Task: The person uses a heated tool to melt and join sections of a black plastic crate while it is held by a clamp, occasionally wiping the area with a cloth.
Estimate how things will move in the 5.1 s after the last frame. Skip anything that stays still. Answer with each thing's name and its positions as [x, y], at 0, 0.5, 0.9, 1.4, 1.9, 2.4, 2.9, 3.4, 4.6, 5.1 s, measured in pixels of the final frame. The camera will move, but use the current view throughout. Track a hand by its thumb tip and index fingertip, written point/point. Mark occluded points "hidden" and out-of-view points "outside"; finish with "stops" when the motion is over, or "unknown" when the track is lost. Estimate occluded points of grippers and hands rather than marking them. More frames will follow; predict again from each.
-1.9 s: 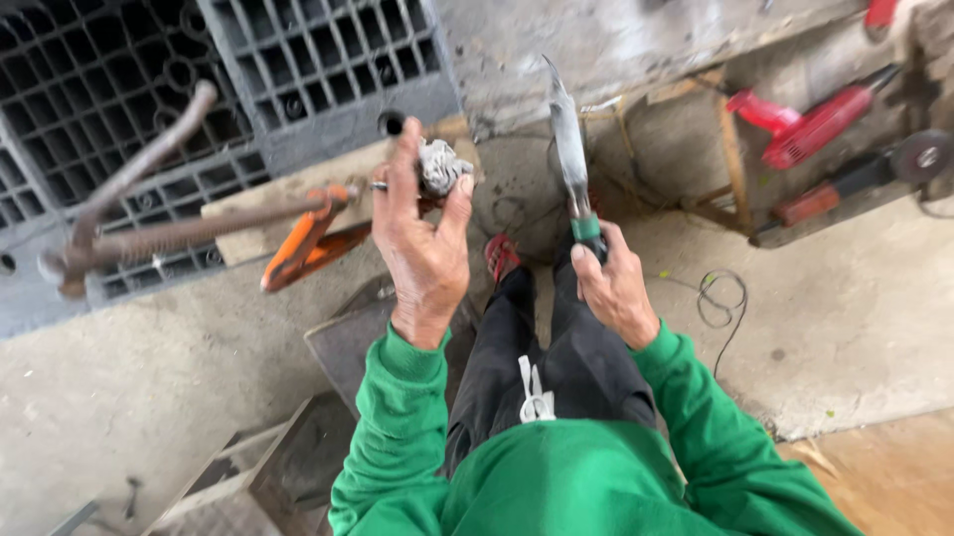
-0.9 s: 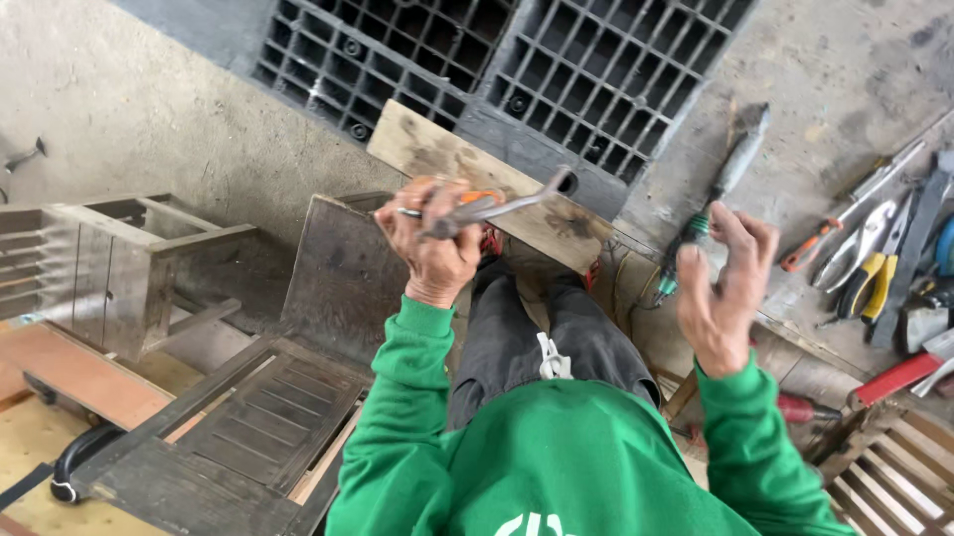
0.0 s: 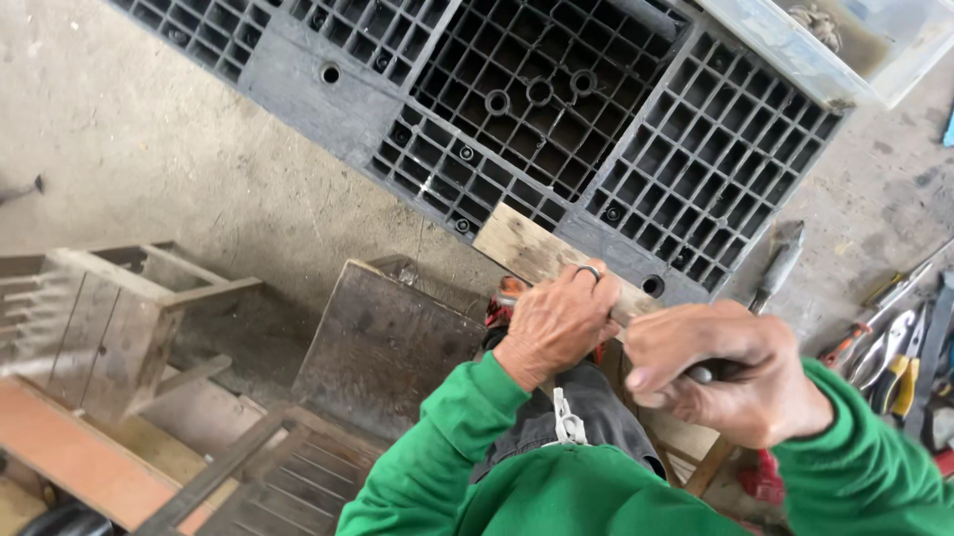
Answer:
green-handled soldering iron: [766, 290] [766, 290] [766, 290] [766, 290] [766, 290] [766, 290] [766, 290] [766, 290] [752, 238] [730, 247]
crumpled grey cloth: hidden hidden hidden hidden [587, 364] hidden hidden hidden [595, 376] [668, 259]
orange C-clamp: [614, 328] [618, 349] [608, 342] [593, 321] [607, 364] [551, 354] [559, 361] [582, 314] [493, 270] [493, 270]
left hand: [615, 328]/[602, 293] [622, 344]/[610, 305] [621, 326]/[586, 301] [606, 315]/[588, 298] [637, 372]/[598, 342] [698, 343]/[664, 331] [710, 354]/[657, 370] [782, 394]/[743, 364] [610, 399]/[620, 367] [653, 283]/[687, 246]
right hand: [664, 411]/[642, 388] [659, 380]/[687, 350] [608, 474]/[604, 394] [658, 394]/[625, 372] [695, 444]/[640, 434] [679, 346]/[629, 331] [656, 427]/[621, 409] [664, 424]/[636, 393] [713, 287]/[754, 287] [679, 287]/[716, 296]

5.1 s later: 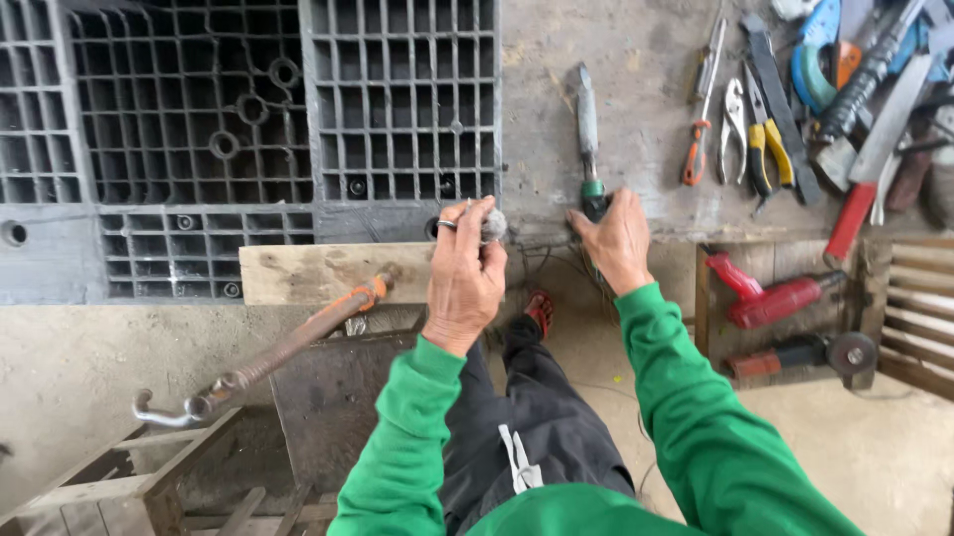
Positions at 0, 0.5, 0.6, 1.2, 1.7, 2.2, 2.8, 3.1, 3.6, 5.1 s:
green-handled soldering iron: [589, 156] [613, 182] [620, 192] [561, 305] [491, 332] [495, 326] [495, 326] [500, 328] [494, 326] [486, 323]
crumpled grey cloth: [490, 226] [538, 223] [551, 215] [589, 253] [547, 306] [456, 299] [465, 299] [469, 287] [471, 288] [579, 244]
left hand: [497, 252]/[493, 209] [528, 241]/[535, 203] [536, 239]/[546, 199] [584, 261]/[592, 235] [539, 319]/[545, 290] [453, 306]/[455, 288] [473, 296]/[460, 251] [473, 286]/[468, 247] [474, 285]/[475, 249] [569, 260]/[584, 236]
right hand: [574, 214]/[612, 203] [603, 229]/[609, 228] [605, 242]/[611, 236] [538, 344]/[535, 317] [476, 373]/[467, 349] [482, 365]/[472, 345] [483, 367]/[469, 349] [485, 368]/[471, 350] [479, 367]/[465, 352] [461, 356]/[439, 336]

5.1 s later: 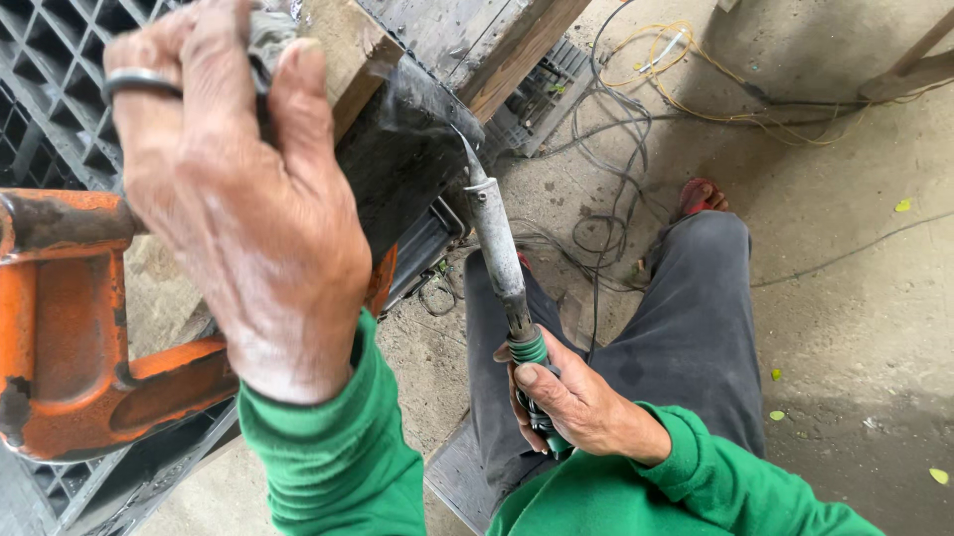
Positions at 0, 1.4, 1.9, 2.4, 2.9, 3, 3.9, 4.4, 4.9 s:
green-handled soldering iron: [511, 293] [533, 297] [530, 278] [516, 291] [517, 294] [518, 294] [529, 292] [550, 306] [556, 305]
crumpled grey cloth: [270, 42] [191, 124] [191, 124] [199, 46] [279, 72] [287, 80] [259, 51] [213, 121] [219, 144]
left hand: [304, 88]/[242, 16] [387, 207]/[264, 121] [380, 198]/[290, 103] [314, 115]/[276, 25] [318, 118]/[290, 35] [312, 123]/[290, 32] [311, 110]/[264, 28] [268, 140]/[182, 74] [282, 153]/[232, 102]
right hand: [528, 368]/[497, 360] [546, 375]/[522, 360] [536, 364]/[511, 344] [524, 365]/[507, 356] [521, 364]/[509, 361] [521, 363]/[511, 363] [551, 368]/[530, 356] [589, 370]/[562, 362] [593, 368]/[588, 377]

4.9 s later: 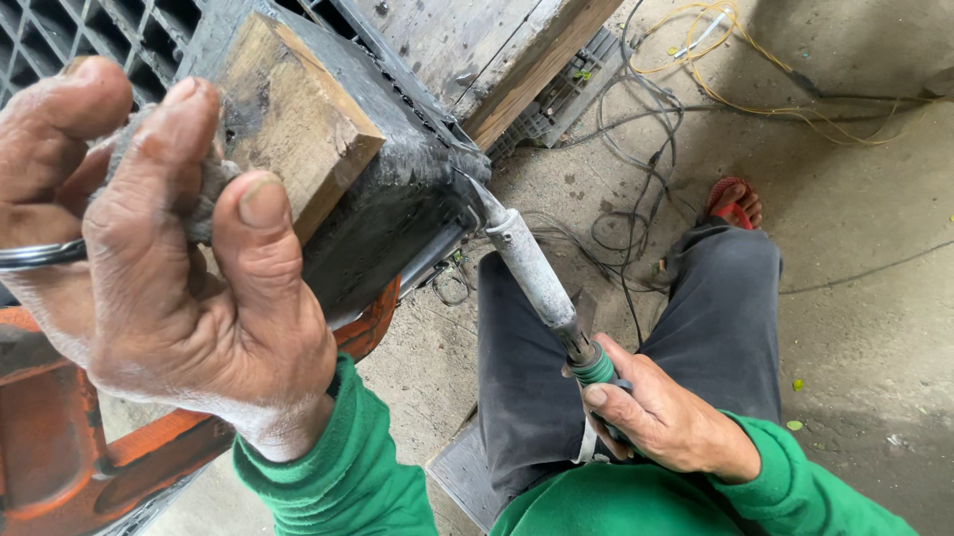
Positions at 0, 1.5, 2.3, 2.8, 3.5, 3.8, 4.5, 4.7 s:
green-handled soldering iron: [560, 319] [564, 320] [569, 314] [627, 305] [605, 329] [589, 324] [563, 323] [542, 337]
crumpled grey cloth: [186, 176] [271, 153] hidden hidden [410, 236] [217, 89] [283, 67] [297, 79]
left hand: [260, 185]/[202, 123] [314, 192]/[267, 140] [478, 206]/[510, 170] [488, 141]/[468, 126] [365, 280]/[380, 232] [257, 150]/[240, 99] [276, 171]/[194, 109] [295, 185]/[172, 103]
right hand: [595, 391]/[588, 393] [598, 389]/[579, 371] [594, 382]/[580, 353] [625, 375]/[612, 362] [615, 392]/[601, 358] [599, 390]/[584, 362] [566, 397]/[546, 370] [541, 419]/[524, 394]

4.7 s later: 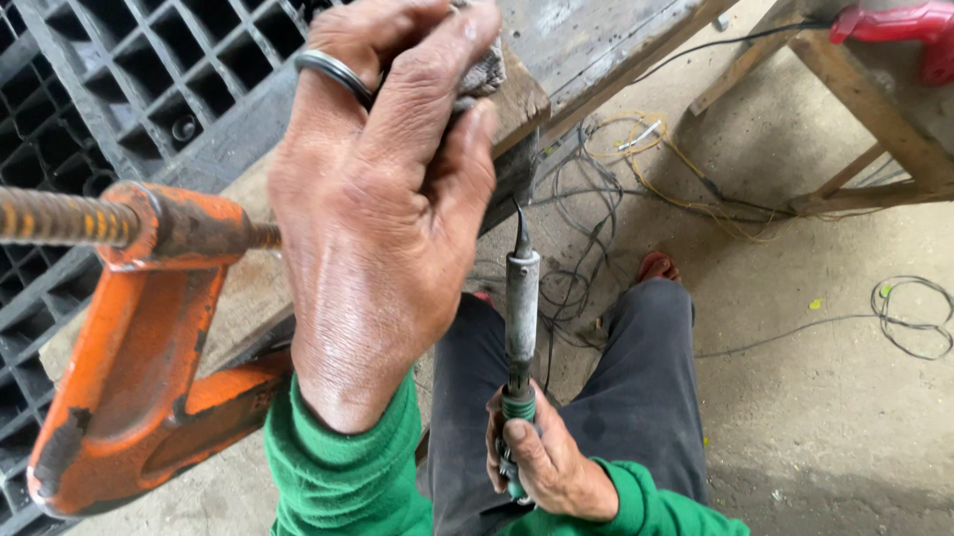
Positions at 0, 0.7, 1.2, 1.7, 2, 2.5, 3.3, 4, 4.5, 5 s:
crumpled grey cloth: [480, 67] [444, 111] stops
left hand: [471, 140]/[466, 48] [492, 424]/[457, 390] [500, 444]/[511, 380] [506, 483]/[463, 382] [509, 473]/[457, 384] [505, 479]/[460, 380] [500, 478]/[453, 377] [509, 484]/[464, 392] [516, 483]/[471, 393] [519, 483]/[469, 386]
right hand: [522, 428]/[495, 411] [516, 440]/[492, 409] [505, 435]/[489, 397] [485, 436]/[460, 398] [475, 443]/[452, 395] [478, 439]/[458, 389] [474, 435]/[449, 390] [489, 439]/[471, 411] [485, 448]/[467, 416] [478, 446]/[457, 410]

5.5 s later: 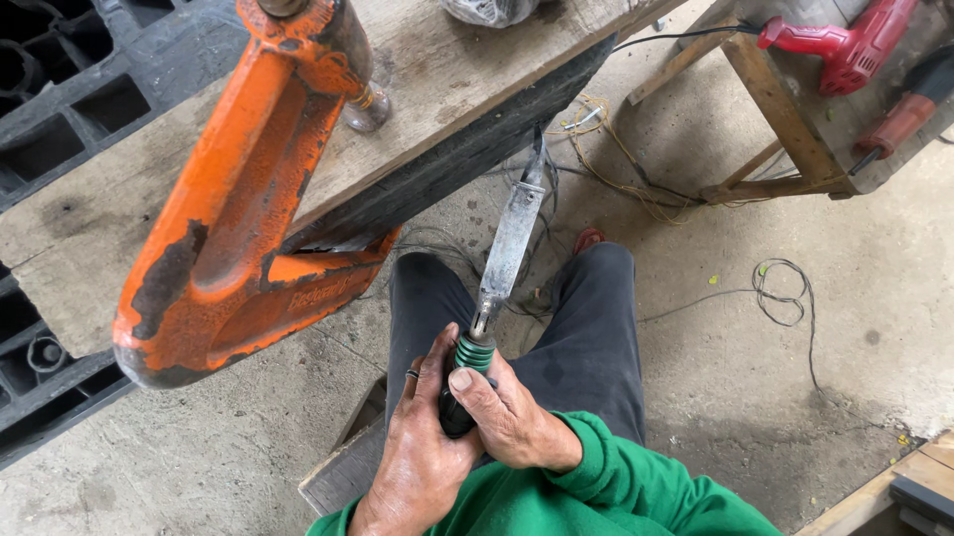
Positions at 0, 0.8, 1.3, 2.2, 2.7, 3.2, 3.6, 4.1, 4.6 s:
right hand: [464, 377]/[435, 354] [461, 373]/[433, 351] [461, 373]/[435, 353] [463, 369]/[439, 350] [466, 392]/[444, 376] stops

